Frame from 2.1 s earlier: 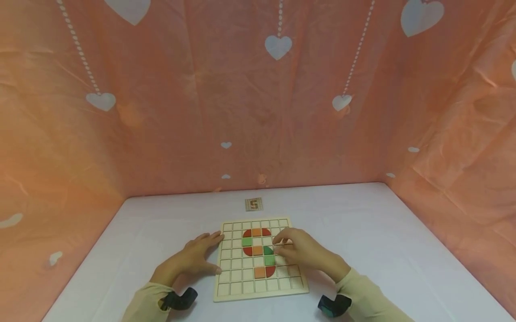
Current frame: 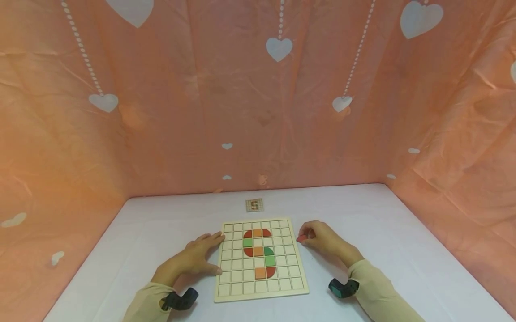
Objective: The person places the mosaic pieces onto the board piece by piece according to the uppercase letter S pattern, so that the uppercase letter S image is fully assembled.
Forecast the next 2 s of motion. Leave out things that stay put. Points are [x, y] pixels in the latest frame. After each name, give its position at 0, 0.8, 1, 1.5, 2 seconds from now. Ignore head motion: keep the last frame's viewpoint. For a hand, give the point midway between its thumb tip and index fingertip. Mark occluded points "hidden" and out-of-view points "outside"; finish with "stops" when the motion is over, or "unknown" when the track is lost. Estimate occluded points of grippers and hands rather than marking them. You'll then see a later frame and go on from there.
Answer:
red quarter-circle mosaic piece: [301, 239] [301, 235] [300, 230] [293, 229] [281, 234]
right hand: [297, 241] [295, 235] [294, 229] [287, 228] [275, 234]

